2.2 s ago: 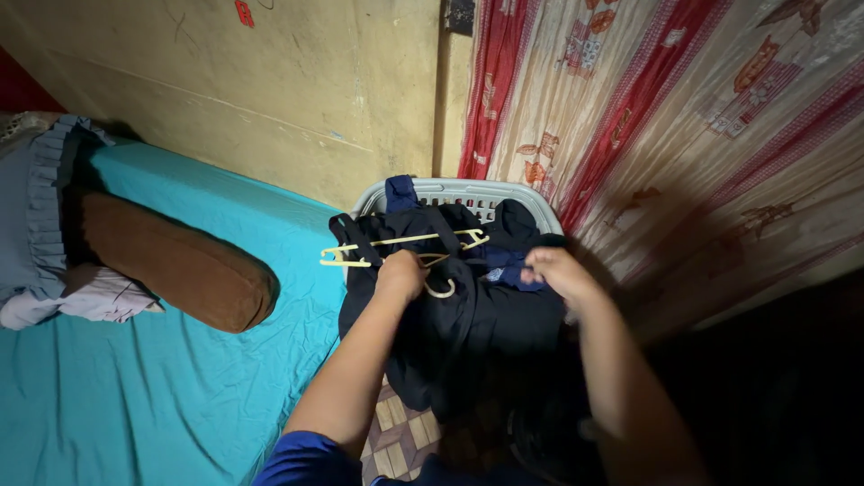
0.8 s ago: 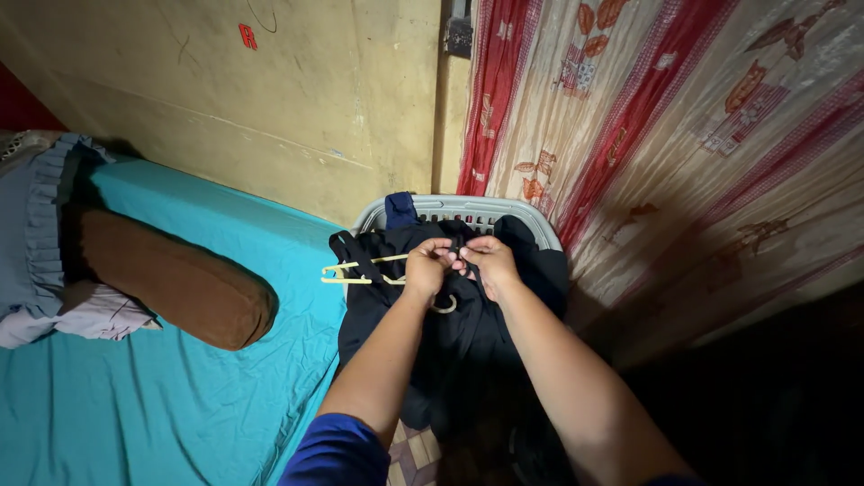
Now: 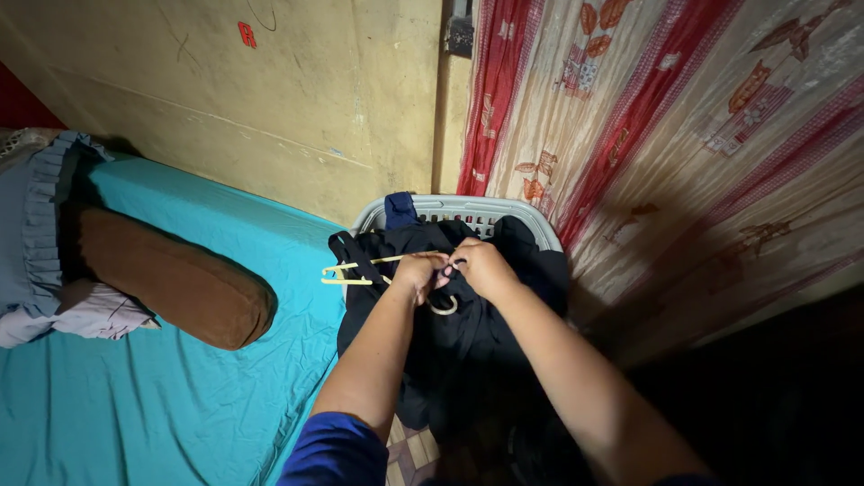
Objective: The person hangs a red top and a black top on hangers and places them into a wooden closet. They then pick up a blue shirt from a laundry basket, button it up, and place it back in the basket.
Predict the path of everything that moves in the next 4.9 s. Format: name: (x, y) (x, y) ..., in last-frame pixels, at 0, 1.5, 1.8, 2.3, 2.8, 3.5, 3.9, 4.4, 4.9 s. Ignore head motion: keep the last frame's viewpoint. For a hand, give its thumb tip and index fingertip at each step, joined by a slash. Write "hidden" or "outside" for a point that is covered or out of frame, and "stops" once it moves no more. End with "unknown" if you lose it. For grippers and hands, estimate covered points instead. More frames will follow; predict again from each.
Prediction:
cream plastic hanger: (404, 265) (405, 257) (407, 254) (410, 252) (427, 266) (443, 174) (474, 180) (456, 191) (486, 192)
black pinafore top with white buttons: (452, 344) (452, 341) (454, 338) (454, 338) (445, 345) (448, 314) (430, 399) (400, 434) (428, 437)
left hand: (444, 259)/(448, 258) (448, 260)/(450, 256) (439, 251)/(438, 247) (423, 267)/(425, 263) (389, 263)/(394, 256) (373, 201)/(379, 195) (369, 214)/(380, 208) (396, 270)/(410, 239) (354, 255)/(339, 243)
right hand: (458, 264)/(453, 261) (467, 250)/(465, 256) (482, 255)/(481, 258) (519, 266)/(526, 267) (443, 279)/(445, 280) (526, 162)/(541, 132) (484, 206)/(486, 176) (430, 210)/(426, 217) (523, 214)/(516, 207)

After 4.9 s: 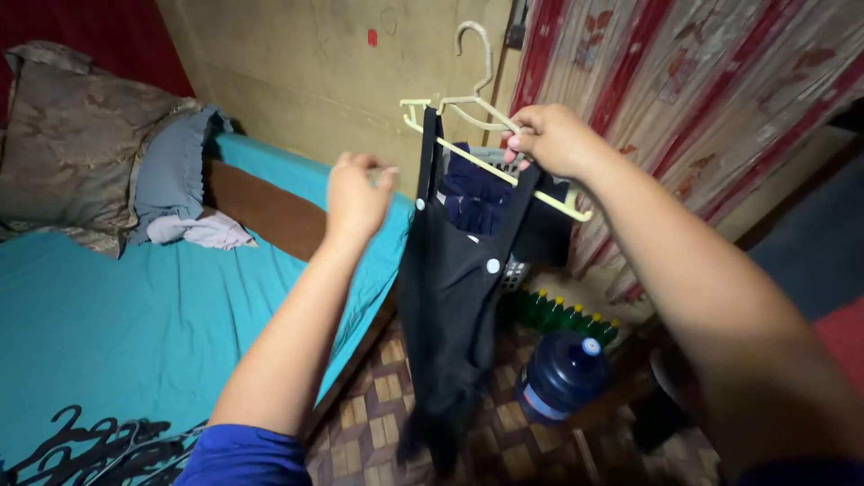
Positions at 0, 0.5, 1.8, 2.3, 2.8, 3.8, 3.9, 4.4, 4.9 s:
cream plastic hanger: (483, 128) (508, 86) (470, 68) (565, 62) (753, 129) hidden hidden hidden hidden
black pinafore top with white buttons: (448, 317) (462, 323) (441, 314) (484, 305) (522, 357) outside outside hidden hidden
left hand: (395, 171)/(381, 167) (435, 103)/(413, 109) (403, 78)/(388, 87) unknown
right hand: (509, 140)/(504, 139) (558, 91)/(552, 89) (614, 106)/(606, 64) (770, 68)/(784, 59) outside unknown

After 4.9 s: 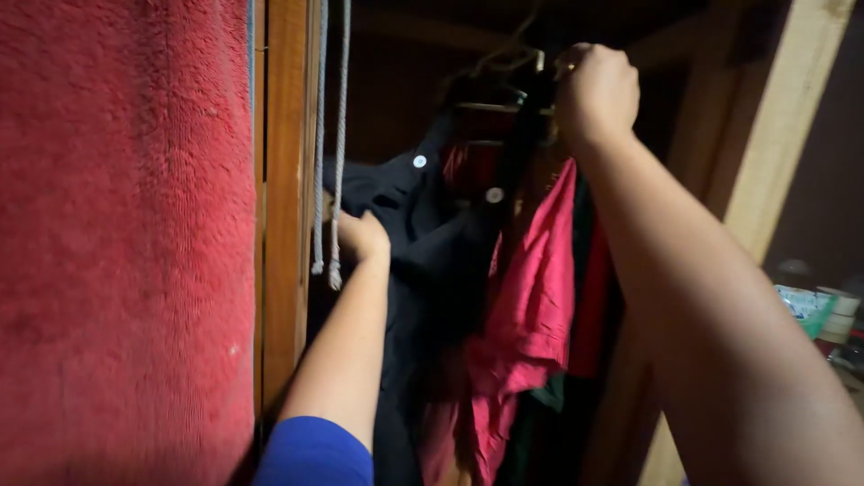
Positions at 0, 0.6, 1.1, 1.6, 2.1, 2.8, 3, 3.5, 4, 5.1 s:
cream plastic hanger: (502, 78) (479, 90) (482, 104) (495, 119) (495, 119) (495, 119) (495, 119) hidden hidden hidden
black pinafore top with white buttons: (421, 277) (436, 282) (449, 297) (419, 336) (426, 316) (417, 306) (406, 316) (406, 316) hidden hidden
left hand: (372, 211)/(341, 203) (416, 220)/(373, 204) (463, 218)/(452, 206) (368, 367)/(336, 368) (390, 328)/(356, 310) (459, 253)/(460, 222) (484, 291)/(457, 245) outside unknown
right hand: (572, 68)/(558, 60) (519, 76)/(523, 82) (512, 86)/(511, 89) (428, 358)/(434, 331) (434, 386)/(442, 364) (527, 184)/(560, 136) (505, 232)/(533, 181) outside unknown

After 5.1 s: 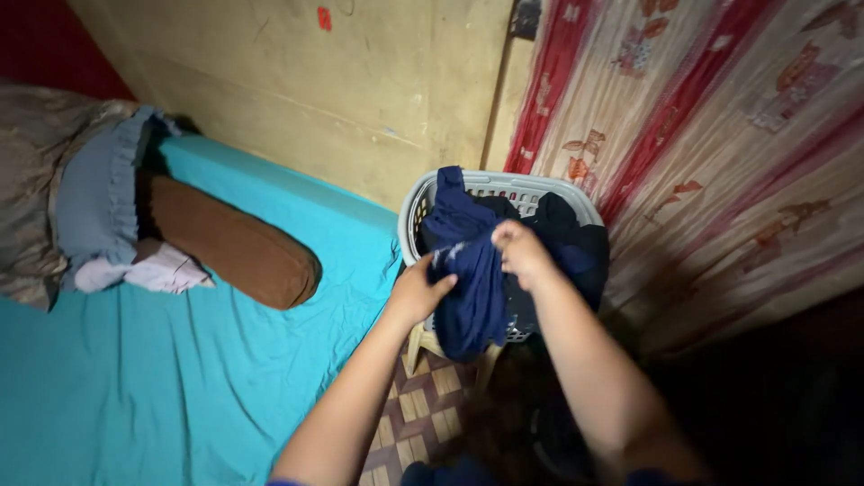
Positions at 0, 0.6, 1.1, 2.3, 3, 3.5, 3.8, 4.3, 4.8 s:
navy blue shirt with patterned trim: (468, 277) (491, 265) (474, 297) (395, 316) (468, 271) (439, 297) (454, 286) (416, 273) (403, 249)
left hand: (455, 279)/(428, 252) (459, 252)/(456, 244) (403, 252)/(403, 261) (361, 150)/(353, 164) (466, 256)/(421, 192) (382, 222)/(388, 224) (369, 178)/(393, 180) (327, 42)/(376, 37) (134, 147)/(223, 173)
right hand: (492, 238)/(492, 239) (576, 103)/(567, 104) (503, 246)/(493, 205) (404, 355)/(419, 286) (462, 116)/(455, 102) (527, 182)/(522, 177) (526, 160)/(528, 144) (422, 312)/(427, 273) (511, 196)/(508, 192)

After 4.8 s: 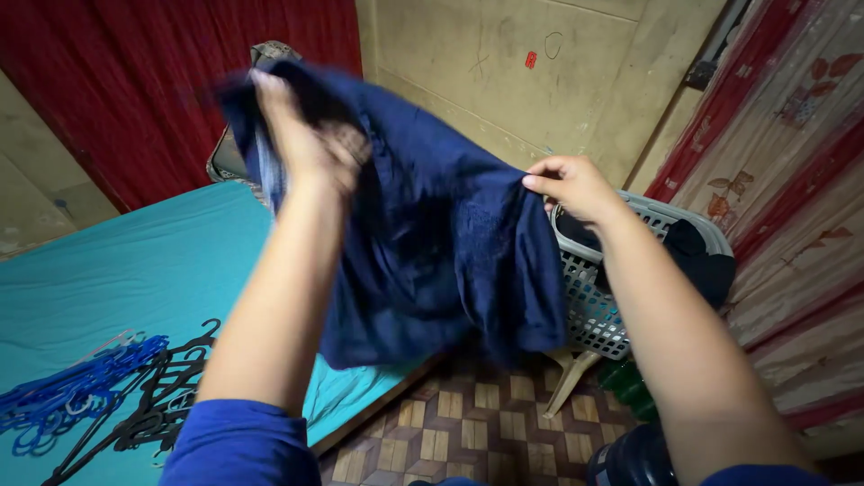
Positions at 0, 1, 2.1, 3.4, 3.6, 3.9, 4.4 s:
navy blue shirt with patterned trim: (425, 229) (426, 255) (456, 290) (508, 346) (525, 291) (562, 217) (538, 256)
left hand: (252, 81)/(313, 102) (350, 90)/(346, 116) (480, 187)/(438, 158) (464, 266)/(468, 271) (484, 206)/(505, 205) (514, 154)/(529, 152) (531, 176)/(528, 175)
right hand: (526, 186)/(524, 184) (530, 241)/(533, 228) (499, 191)/(491, 183) (610, 311)/(611, 300) (614, 260)/(605, 245) (647, 205)/(641, 172) (570, 195)/(576, 186)

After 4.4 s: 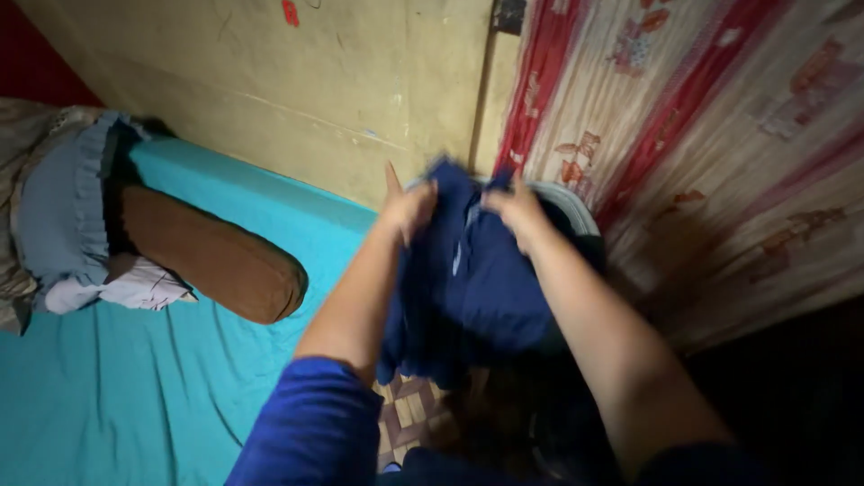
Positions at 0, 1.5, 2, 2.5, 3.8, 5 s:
navy blue shirt with patterned trim: (466, 283) (478, 280) (474, 276) (472, 282) (463, 289) (457, 304)
left hand: (432, 182)/(429, 177) (438, 263)/(432, 262) (445, 266)/(438, 254) (434, 267)/(432, 260) (426, 191)/(428, 192) (444, 218)/(442, 223)
right hand: (485, 199)/(491, 182) (522, 257)/(528, 254) (547, 259)/(547, 265) (517, 265)/(539, 274) (465, 220)/(445, 205) (451, 220)/(450, 219)

